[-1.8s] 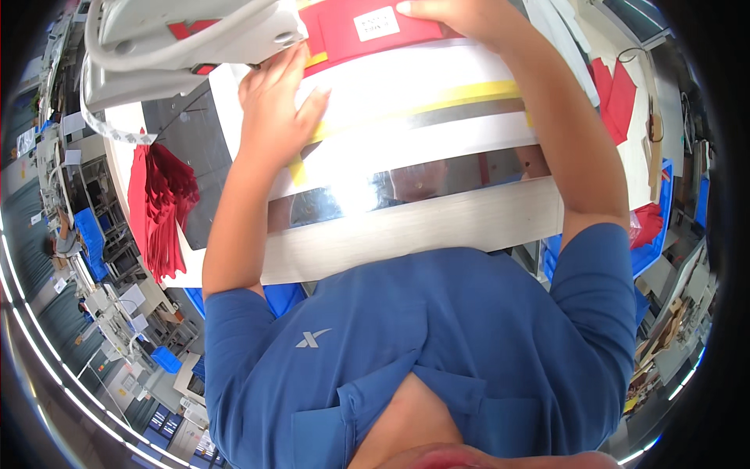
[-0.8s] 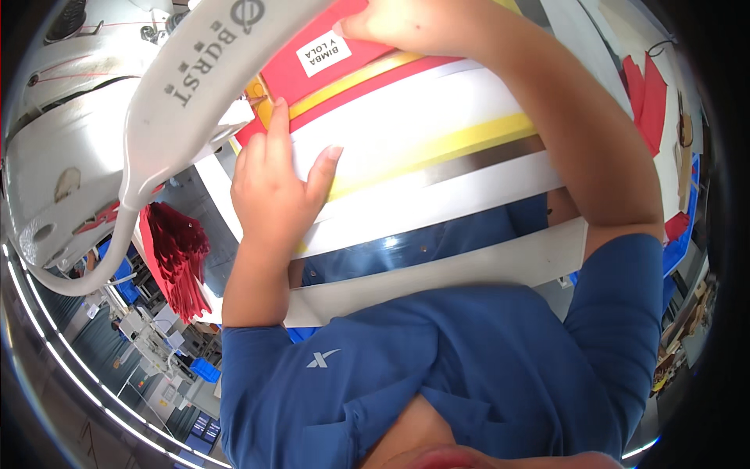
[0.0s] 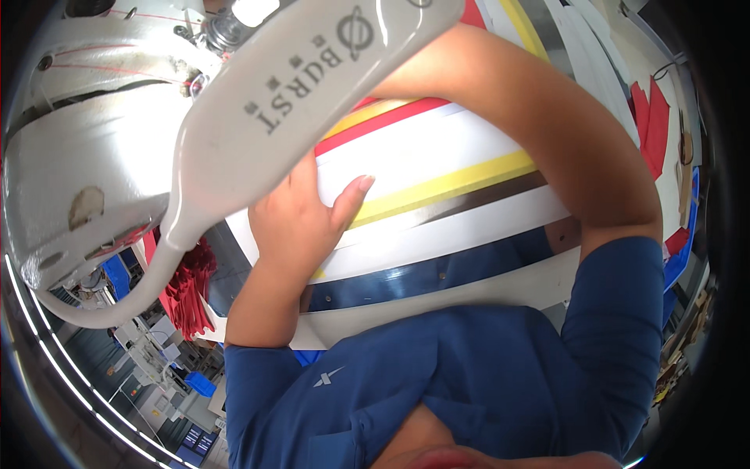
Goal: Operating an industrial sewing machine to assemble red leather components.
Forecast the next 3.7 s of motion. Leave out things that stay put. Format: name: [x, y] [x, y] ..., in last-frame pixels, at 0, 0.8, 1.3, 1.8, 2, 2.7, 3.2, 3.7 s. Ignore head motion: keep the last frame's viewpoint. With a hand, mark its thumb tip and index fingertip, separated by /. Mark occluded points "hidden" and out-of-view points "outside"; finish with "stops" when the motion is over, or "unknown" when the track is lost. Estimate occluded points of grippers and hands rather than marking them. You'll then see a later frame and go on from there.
small red leather pocket with white label: [346, 85] [350, 97] [343, 87] [343, 80] [341, 74] [366, 59] [367, 57] [359, 55]
left hand: [361, 179]/[307, 121] [355, 174]/[307, 122] [353, 176]/[303, 126] [359, 176]/[304, 123] [360, 170]/[305, 120] [440, 174]/[394, 101] [443, 180]/[401, 98] [444, 181]/[408, 97]
right hand: [291, 72]/[255, 65] [294, 34]/[241, 18] [281, 33]/[234, 15] [282, 46]/[234, 22] [301, 53]/[260, 27] [357, 38]/[313, 44] [359, 38]/[320, 47] [368, 35]/[368, 27]

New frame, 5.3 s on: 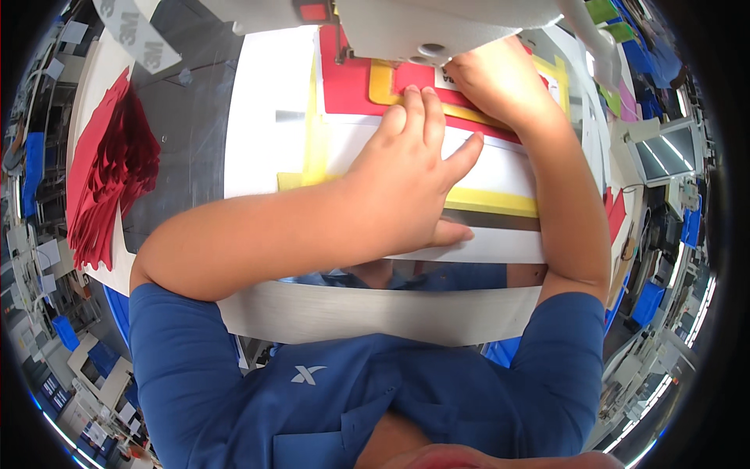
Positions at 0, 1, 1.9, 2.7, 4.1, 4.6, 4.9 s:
small red leather pocket with white label: [448, 76] [431, 114] [454, 121] [458, 148] [446, 120] [448, 123] [439, 119]
left hand: [459, 222]/[474, 133] [436, 260]/[467, 183] [453, 181]/[462, 106] [457, 172]/[480, 108] [428, 185]/[430, 111] [426, 183]/[430, 116] [423, 179]/[430, 112]
right hand: [451, 54]/[440, 43] [435, 105]/[406, 80] [518, 114]/[515, 96] [492, 163]/[495, 144] [494, 144]/[493, 109] [499, 141]/[499, 110] [493, 141]/[491, 108]

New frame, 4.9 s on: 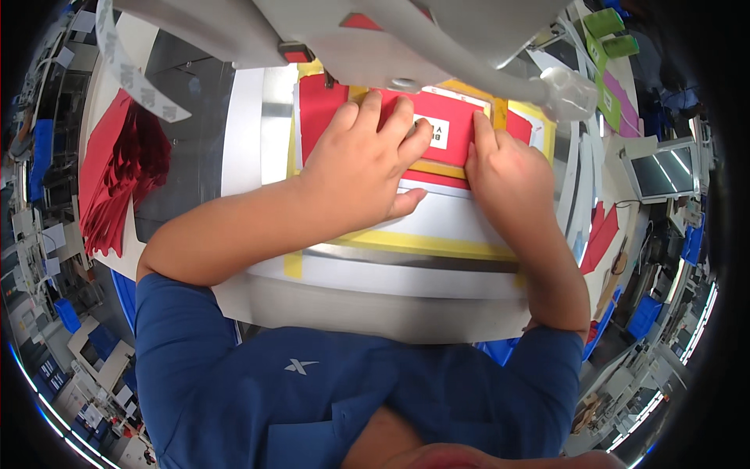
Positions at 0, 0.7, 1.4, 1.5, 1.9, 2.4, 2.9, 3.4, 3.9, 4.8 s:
small red leather pocket with white label: [430, 131] [391, 119] [340, 114] [346, 116] [359, 121] [362, 113] [359, 110] [347, 116] [340, 115] [392, 63]
large red leather panel: [427, 138] [385, 126] [339, 120] [346, 121] [354, 122] [353, 117] [347, 115] [348, 118] [341, 119] [377, 81]
left hand: [412, 187]/[421, 125] [380, 177]/[394, 115] [328, 174]/[345, 106] [341, 166]/[355, 99] [366, 147]/[389, 92] [365, 137]/[386, 95] [362, 137]/[388, 91] [350, 131]/[369, 104] [339, 122]/[359, 95] [350, 71]/[364, 46]
right hand: [481, 153]/[481, 121] [448, 140]/[450, 115] [403, 143]/[404, 108] [405, 144]/[405, 112] [411, 161]/[406, 137] [401, 171]/[393, 151] [396, 189]/[393, 174] [392, 191]/[393, 182] [388, 185]/[389, 181] [378, 165]/[394, 154]

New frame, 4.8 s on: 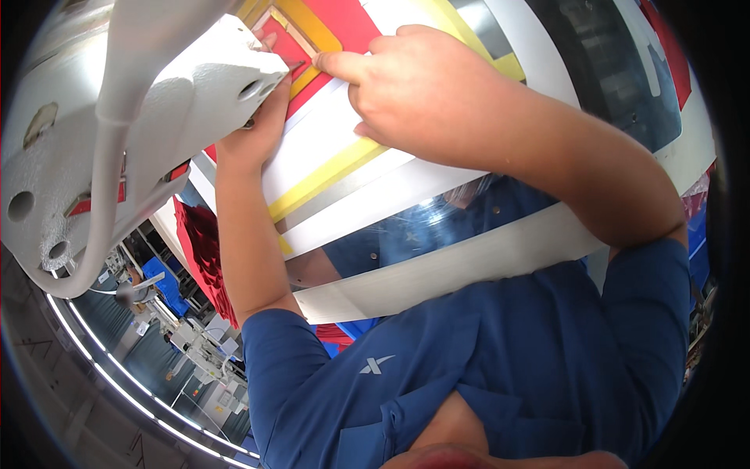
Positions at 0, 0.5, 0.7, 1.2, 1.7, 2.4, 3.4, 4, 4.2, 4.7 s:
small red leather pocket with white label: [281, 49] [287, 58] [291, 63] [301, 55] [349, 13] [206, 188] [288, 361] [345, 328] [346, 331] [351, 340]
large red leather panel: [293, 70] [295, 84] [293, 81] [315, 58] [360, 19] [214, 174] [290, 368] [347, 329] [347, 332] [350, 339]
left hand: [284, 72]/[270, 47] [283, 89]/[272, 55] [283, 87]/[276, 66] [225, 114]/[212, 108] [261, 87]/[258, 77] [231, 171]/[226, 167] [285, 359]/[278, 351] [347, 326]/[355, 325] [354, 325]/[363, 323] [363, 338]/[365, 341]
right hand: [380, 122]/[386, 100] [383, 135]/[386, 122] [388, 131]/[382, 123] [397, 153]/[391, 146] [389, 172]/[395, 168] [390, 148]/[405, 143] [394, 101]/[403, 89] [402, 98]/[407, 86] [398, 108]/[403, 96] [399, 101]/[405, 90]

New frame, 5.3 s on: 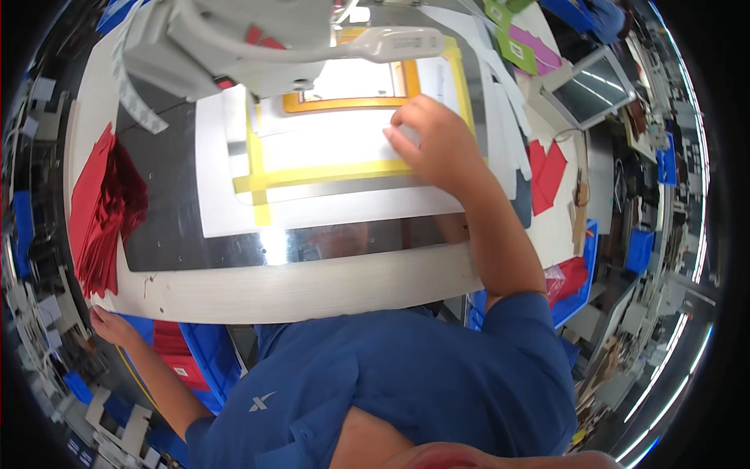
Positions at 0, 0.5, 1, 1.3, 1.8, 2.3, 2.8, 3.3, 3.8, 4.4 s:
white backing strip: hidden [514, 102] [515, 99] [371, 180] [339, 129] [348, 129] [349, 119] [350, 117] [356, 116] [343, 110]
left hand: [98, 307]/[97, 309] [348, 177]/[353, 150] [351, 186]/[359, 166] [370, 205]/[379, 153] [290, 144]/[278, 147] [390, 218]/[391, 148] [380, 204]/[378, 134] [386, 191]/[382, 124] [388, 191]/[384, 123] [343, 196]/[330, 133]
right hand: [392, 134]/[402, 130] [513, 87]/[518, 86] [511, 82]/[515, 84] [398, 175]/[401, 164] [398, 121]/[412, 125] [400, 116]/[415, 115] [421, 103]/[429, 107] [419, 103]/[426, 107] [399, 117]/[399, 96] [375, 113]/[372, 97]

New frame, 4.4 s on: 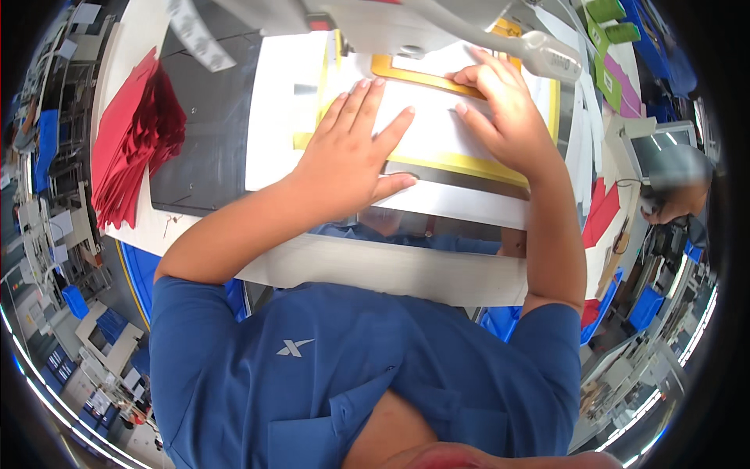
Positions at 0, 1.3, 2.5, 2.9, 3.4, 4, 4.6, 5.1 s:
large red leather panel: hidden [122, 123] [271, 70] [357, 54] [447, 60] [448, 67] stops
left hand: [407, 179]/[412, 109] [123, 152]/[118, 143] [279, 119]/[288, 95] [264, 86]/[271, 66] [327, 72]/[342, 57] [366, 148]/[357, 87] [362, 158]/[357, 92] [389, 166]/[386, 101]
right hand: [465, 103]/[467, 85] [458, 140]/[459, 111] [364, 138]/[362, 103] [441, 128]/[447, 108] [518, 140]/[524, 124] [493, 158]/[505, 143] [492, 159]/[512, 147] [502, 159]/[518, 148]

